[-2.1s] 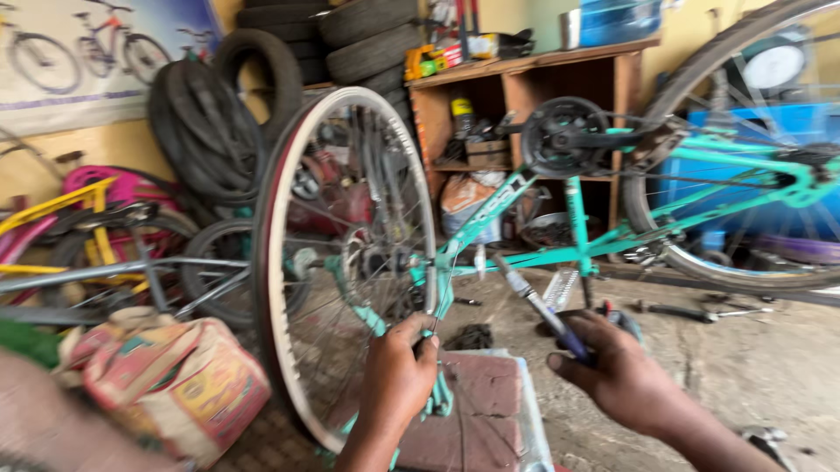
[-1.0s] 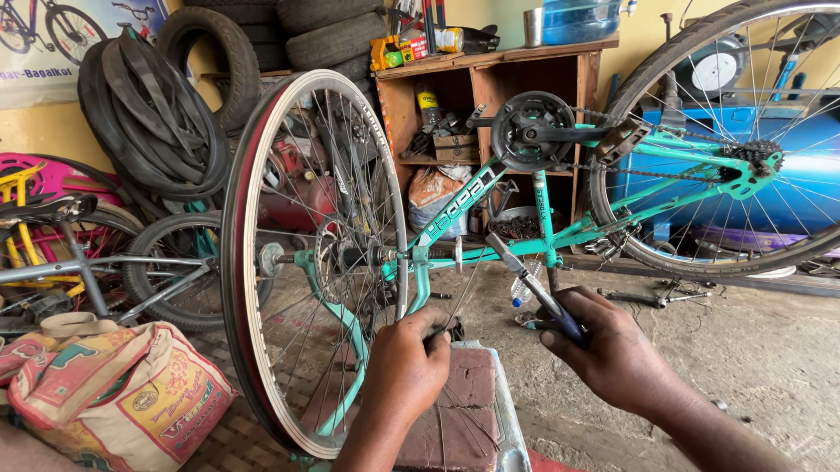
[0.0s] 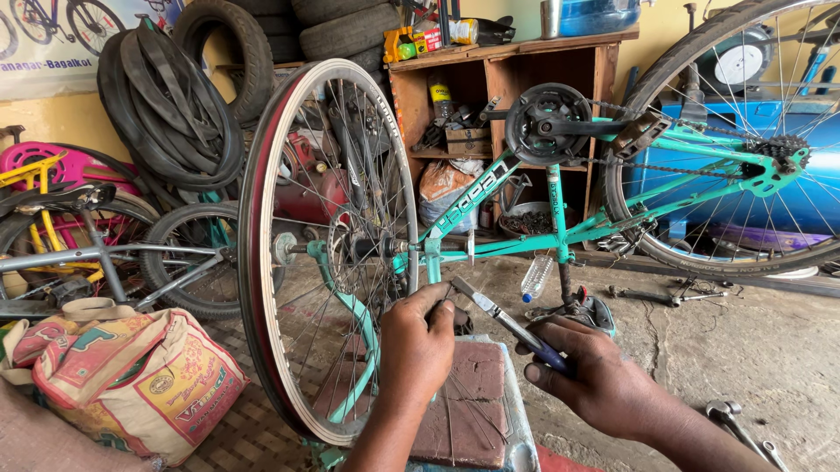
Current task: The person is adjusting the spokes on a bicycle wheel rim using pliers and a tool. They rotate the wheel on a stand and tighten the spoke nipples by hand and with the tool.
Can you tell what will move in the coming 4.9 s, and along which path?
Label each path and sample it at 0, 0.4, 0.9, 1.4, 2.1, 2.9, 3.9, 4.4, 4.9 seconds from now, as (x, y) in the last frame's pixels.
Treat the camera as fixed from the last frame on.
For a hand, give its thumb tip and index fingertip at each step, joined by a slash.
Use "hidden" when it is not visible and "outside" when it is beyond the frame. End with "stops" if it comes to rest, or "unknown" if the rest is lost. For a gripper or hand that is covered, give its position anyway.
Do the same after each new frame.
blue-handled pliers: (509, 324) (507, 326) (507, 324) (510, 325) (519, 347) (533, 369) (512, 347) (526, 356) (544, 354)
thin metal spoke: (444, 393) (445, 395) (447, 388) (447, 387) (449, 397) (471, 444) (450, 400) (451, 414) (482, 403)
left hand: (450, 302)/(449, 281) (449, 300)/(448, 287) (446, 302)/(446, 284) (456, 302)/(460, 285) (465, 311)/(469, 331) (477, 369)/(489, 381) (451, 322)/(458, 305) (464, 321)/(470, 303) (482, 328)/(496, 308)
right hand: (528, 372)/(544, 363) (525, 367)/(544, 357) (518, 369)/(533, 370) (523, 368)/(529, 322) (557, 370)/(540, 343) (570, 361)/(560, 341) (532, 398)/(534, 393) (539, 400)/(543, 398) (554, 387)/(579, 399)

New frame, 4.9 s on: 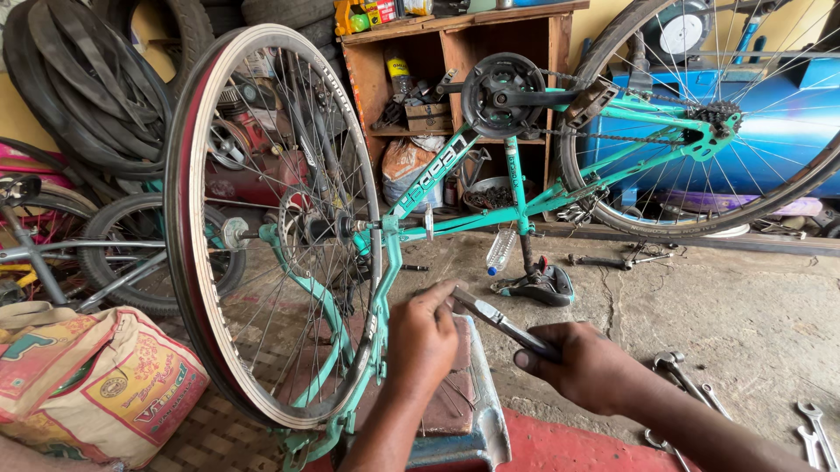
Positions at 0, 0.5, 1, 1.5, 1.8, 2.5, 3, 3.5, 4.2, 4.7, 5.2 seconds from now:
blue-handled pliers: (508, 326) (510, 319) (448, 360) (445, 379) (443, 389) (443, 389) (443, 389) hidden hidden hidden hidden
bicycle wheel with red rim channel: (281, 228) (281, 228) (281, 228) (281, 228) (281, 228) (244, 264) (229, 259) (272, 243) (283, 238) (289, 232) (256, 240)
thin metal spoke: (446, 380) (416, 367) (359, 362) (190, 367) (245, 367) (208, 348) (169, 318) (162, 302) (183, 287) (174, 285) (171, 282)
teal wheel truing stand: (352, 341) (352, 341) (352, 341) (352, 341) (352, 341) (288, 381) (217, 364) (223, 351) (224, 345) (242, 338) (193, 326)
left hand: (444, 306)/(457, 285) (391, 277)/(397, 263) (342, 293)/(344, 286) outside/(14, 209) (168, 277)/(178, 271) outside (93, 325)/(95, 319) (126, 311)/(124, 315) (135, 300)/(134, 298) (141, 292)/(138, 290) (128, 286)/(121, 284)
right hand: (515, 358)/(541, 367) (497, 338)/(506, 348) (440, 375)/(450, 381) (438, 358)/(438, 334) (418, 362)/(410, 334) (308, 435)/(303, 402) (284, 308)/(295, 240) (248, 191)/(266, 115) (217, 157)/(248, 96) (247, 136)/(275, 130) (194, 123)/(236, 129)

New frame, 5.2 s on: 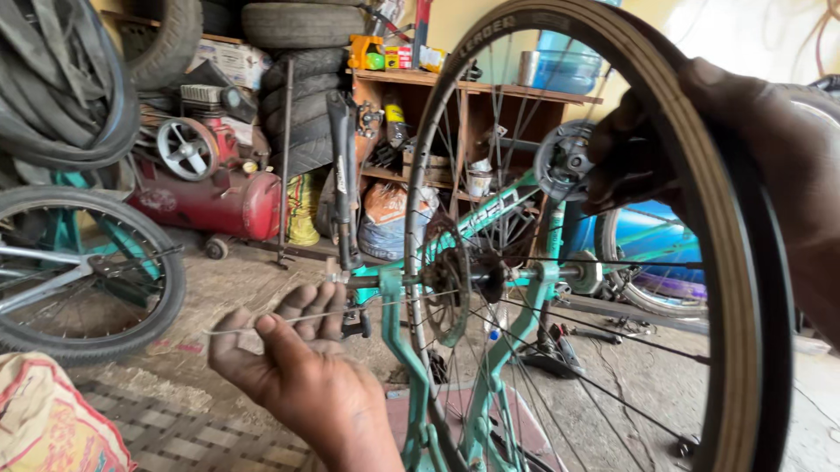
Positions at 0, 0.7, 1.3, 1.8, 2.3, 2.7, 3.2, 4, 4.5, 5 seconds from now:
bicycle wheel with red rim channel: (577, 273) (594, 271) (604, 266) (594, 274) (504, 281) (472, 280) stops
thin metal spoke: (328, 313) (349, 271) (346, 269) (422, 284) (389, 259) (392, 260) (463, 310) (497, 320) (529, 316) (516, 325)
teal wheel truing stand: (454, 396) (541, 415) (586, 426) (569, 423) (481, 420) (599, 405) stops
left hand: (264, 312)/(242, 306) (315, 263)/(302, 249) (309, 256)/(299, 247) (367, 275)/(366, 264) (382, 253)/(385, 246) (376, 243)/(377, 236) (389, 285)/(386, 286) (422, 300)/(404, 303) (434, 309)/(403, 313) (455, 317)/(409, 322)
right hand: (706, 87)/(625, 115) (689, 47)/(615, 96) (686, 35)/(607, 92) (663, 85)/(622, 106) (529, 343)/(527, 328) (510, 339)/(501, 329) (516, 333)/(514, 329) (565, 338)/(560, 336) (595, 334)/(593, 328) (567, 340)/(565, 337)

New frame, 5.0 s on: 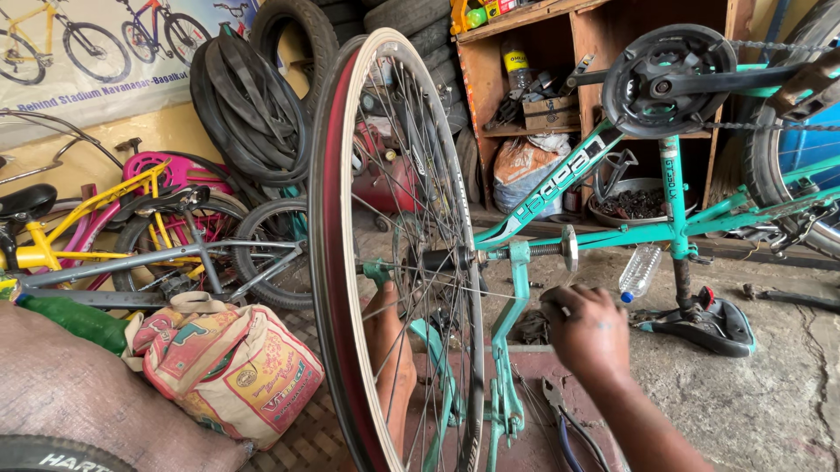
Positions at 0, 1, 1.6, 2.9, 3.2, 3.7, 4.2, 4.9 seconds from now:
bicycle wheel with red rim channel: (399, 260) (407, 267) (408, 266) (403, 235) (400, 232) (401, 243) (412, 244) (412, 260)
thin metal spoke: (486, 292) (496, 301) (472, 336) (440, 203) (437, 188) (400, 207) (412, 209) (435, 270)
left hand: (395, 290)/(381, 293) (418, 321)/(448, 323) (430, 329)/(424, 315) (342, 198)/(373, 174) (295, 186)/(360, 165) (330, 207)/(335, 157) (341, 172)/(369, 145) (357, 214)/(376, 230)
right hand: (543, 306)/(547, 303) (539, 336)/(542, 328) (494, 386)/(485, 383) (440, 211)/(419, 179) (434, 187)/(421, 177) (409, 197)/(412, 199) (422, 186)/(413, 192) (462, 281)/(469, 273)

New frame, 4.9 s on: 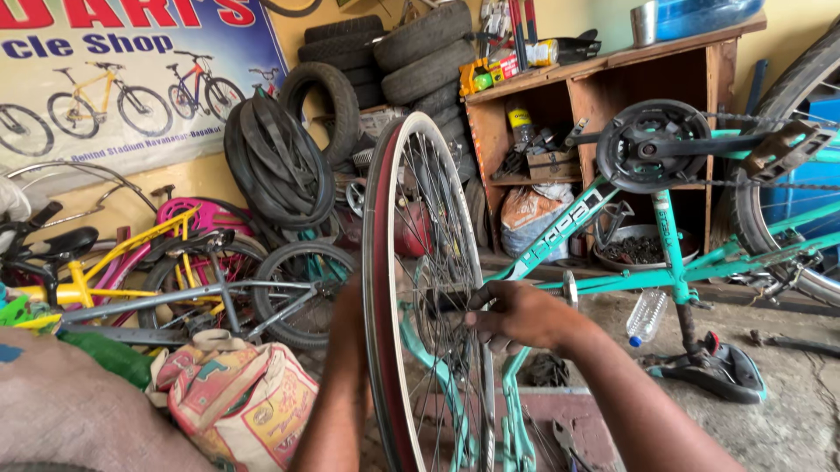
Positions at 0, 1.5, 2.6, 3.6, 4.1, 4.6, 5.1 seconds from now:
thin metal spoke: (446, 311) (451, 370) (446, 371) (446, 380) hidden hidden hidden
left hand: (380, 262)/(395, 275) (429, 357)/(432, 361) (431, 355)/(441, 353) (423, 373)/(418, 384) (427, 416)/(464, 419) outside/(422, 410) (437, 448)/(436, 419)
right hand: (470, 321)/(477, 314) (463, 426)/(462, 366) (452, 416)/(452, 399) (457, 415)/(459, 402) (452, 336)/(468, 327) (509, 323)/(514, 321) (446, 340)/(442, 296)

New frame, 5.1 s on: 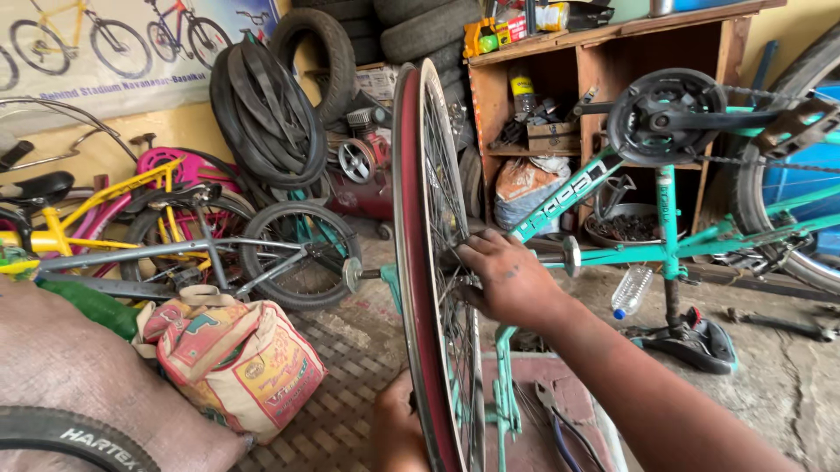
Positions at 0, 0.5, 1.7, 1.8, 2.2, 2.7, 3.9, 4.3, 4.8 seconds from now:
bicycle wheel with red rim channel: (438, 265) (437, 258) (547, 261) (539, 258) (528, 240) (504, 252) (514, 253) (526, 248) (544, 257)
left hand: (441, 396)/(440, 370) (428, 381)/(437, 374) (570, 348)/(552, 332) (577, 341)/(558, 322) (576, 331)/(579, 323) (606, 322)/(601, 302) (648, 332)/(654, 335) (613, 326)/(593, 307) (532, 337)/(566, 313)
right hand: (457, 291)/(455, 247) (446, 274)/(442, 251) (657, 307)/(647, 314) (714, 274)/(684, 282) (677, 266)/(735, 204) (586, 160)/(609, 82) (553, 96)/(574, 45) (529, 302)/(527, 263) (484, 292)/(503, 294)

